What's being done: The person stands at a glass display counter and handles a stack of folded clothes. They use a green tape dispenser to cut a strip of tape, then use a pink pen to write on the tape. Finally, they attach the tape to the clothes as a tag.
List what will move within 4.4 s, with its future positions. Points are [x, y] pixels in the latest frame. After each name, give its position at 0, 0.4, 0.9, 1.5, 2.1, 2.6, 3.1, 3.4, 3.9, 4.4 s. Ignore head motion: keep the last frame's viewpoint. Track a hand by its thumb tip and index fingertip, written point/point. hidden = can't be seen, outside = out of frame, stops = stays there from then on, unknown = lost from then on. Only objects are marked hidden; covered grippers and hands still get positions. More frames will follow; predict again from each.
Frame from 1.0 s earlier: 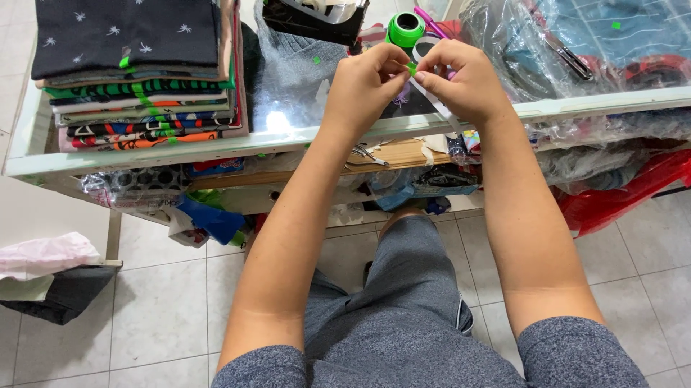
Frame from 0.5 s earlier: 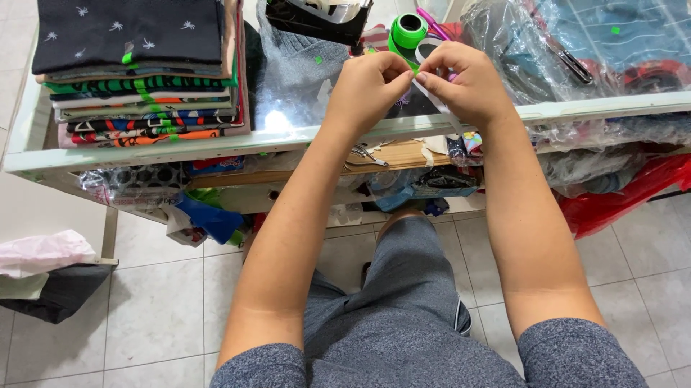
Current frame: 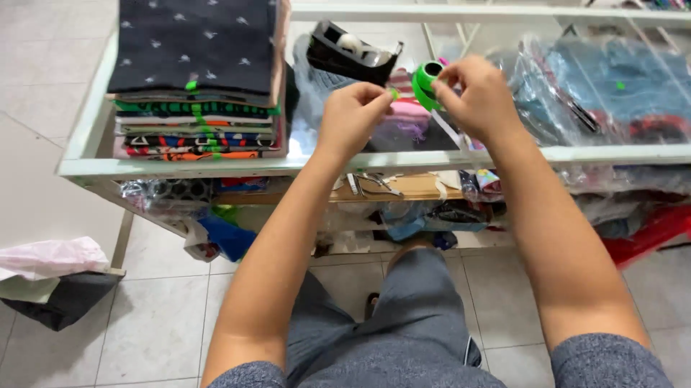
small green sticker label: [393, 95] [368, 103] [365, 104] [363, 105] [363, 105] stops
green label roll with white backing strip: [429, 82] [397, 94] stops
black tape dispenser: [352, 56] [349, 56] [357, 68] [350, 71] [342, 73] stops
piece of clear tape: hidden hidden hidden [393, 73] [396, 85] [397, 90] [398, 93] [394, 98] [389, 113] [374, 108]
left hand: [390, 96]/[395, 104] [365, 103]/[365, 115] stops
right hand: [435, 84]/[439, 86] [379, 66]/[397, 33] [393, 63]/[396, 81] [398, 70]/[402, 77] [405, 83]/[406, 88] [407, 88]/[405, 93] [404, 93]/[402, 99] [399, 95]/[401, 103] [395, 112]/[393, 120] [378, 107]/[381, 111]

